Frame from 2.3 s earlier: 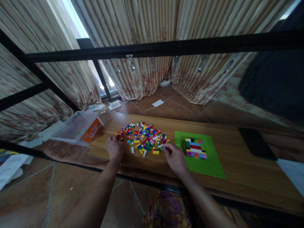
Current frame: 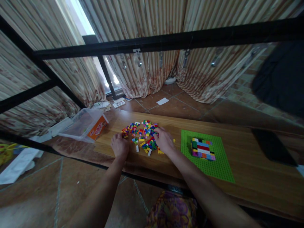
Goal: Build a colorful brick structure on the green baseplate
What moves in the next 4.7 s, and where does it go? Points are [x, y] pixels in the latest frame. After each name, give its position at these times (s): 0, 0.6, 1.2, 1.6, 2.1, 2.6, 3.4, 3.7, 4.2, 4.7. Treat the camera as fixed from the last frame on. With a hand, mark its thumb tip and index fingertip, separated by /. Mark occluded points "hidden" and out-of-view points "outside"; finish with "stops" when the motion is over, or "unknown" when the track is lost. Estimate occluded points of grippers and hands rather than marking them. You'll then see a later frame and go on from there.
small light blue brick: hidden [156, 141] [201, 171] [209, 158] [205, 154] [206, 153] [204, 153] [204, 153] [205, 153] [203, 159]
right hand: [155, 134]/[153, 133] [155, 142]/[153, 140] [193, 173]/[189, 167] [199, 159]/[197, 155] [197, 154]/[196, 150] [200, 155]/[199, 152] [198, 149]/[206, 142] [198, 149]/[206, 142] [198, 149]/[205, 141] [204, 150]/[209, 143]

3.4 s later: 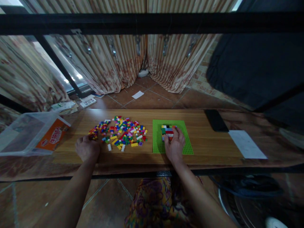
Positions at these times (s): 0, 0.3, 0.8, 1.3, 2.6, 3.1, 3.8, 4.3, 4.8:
long yellow brick: [134, 144] [134, 144] [134, 144] [134, 144] [134, 144] [134, 144] [134, 144] [133, 144] [169, 129]
right hand: [166, 135]/[172, 128] [166, 135]/[172, 128] [166, 135]/[171, 128] [170, 135]/[174, 129] [156, 128]/[161, 124] [159, 128]/[162, 132] [157, 128]/[158, 131] [134, 147]/[133, 146] [170, 130]/[167, 129]

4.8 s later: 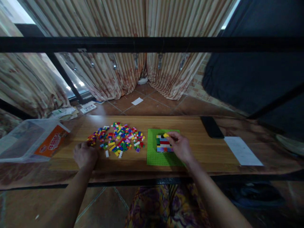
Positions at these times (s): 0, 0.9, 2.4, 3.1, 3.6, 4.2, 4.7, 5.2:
small purple brick: [138, 150] [138, 150] [138, 150] [138, 150] [138, 150] [135, 153] [163, 150] [168, 150]
right hand: [167, 137]/[164, 135] [164, 135]/[162, 136] [163, 136]/[162, 136] [162, 134]/[161, 136] [154, 141]/[152, 140] [136, 155]/[132, 154] [165, 151]/[163, 149] [168, 151]/[167, 148]

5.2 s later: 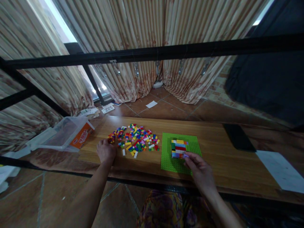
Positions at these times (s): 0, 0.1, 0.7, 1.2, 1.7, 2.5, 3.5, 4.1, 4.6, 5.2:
small purple brick: [185, 156] [185, 155] [163, 162] [166, 162] [169, 161] [184, 146] [181, 143] stops
right hand: [185, 157]/[184, 154] [184, 157]/[183, 154] [164, 163]/[161, 160] [166, 165]/[164, 161] [168, 163]/[166, 159] [185, 147]/[182, 145] [180, 141]/[183, 136] [178, 142]/[180, 138] [197, 140]/[195, 139] [157, 151]/[152, 148]

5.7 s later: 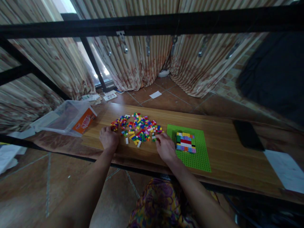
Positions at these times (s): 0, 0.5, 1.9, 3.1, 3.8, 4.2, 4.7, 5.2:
left hand: [113, 132]/[113, 128] [112, 131]/[112, 127] [112, 132]/[112, 128] [123, 137]/[126, 136] [168, 158]/[170, 165] [179, 171]/[182, 180] [173, 166]/[175, 180] unknown
right hand: [158, 140]/[154, 138] [156, 141]/[151, 140] [142, 134]/[136, 133] [161, 137]/[160, 141] [174, 159]/[169, 164] [182, 173]/[175, 177] [180, 168]/[175, 174] [161, 138]/[159, 145]

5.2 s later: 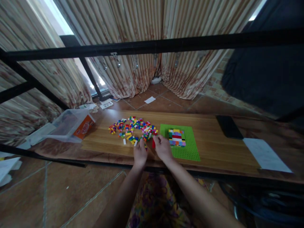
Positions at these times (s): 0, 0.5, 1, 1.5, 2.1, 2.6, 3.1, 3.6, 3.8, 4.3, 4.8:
red brick: [153, 144] [150, 144] [147, 143] stops
small white brick: hidden hidden hidden hidden hidden hidden [124, 119] [146, 138] [150, 140] [152, 146] [155, 152]
right hand: [154, 136]/[153, 142] [152, 137]/[149, 136] [152, 136]/[150, 135] [151, 138]/[149, 136] [151, 138]/[149, 136] [151, 138]/[149, 136] [151, 138]/[150, 135] [153, 135]/[150, 136] [152, 136]/[150, 140] [157, 144]/[155, 150] [157, 143]/[157, 152]

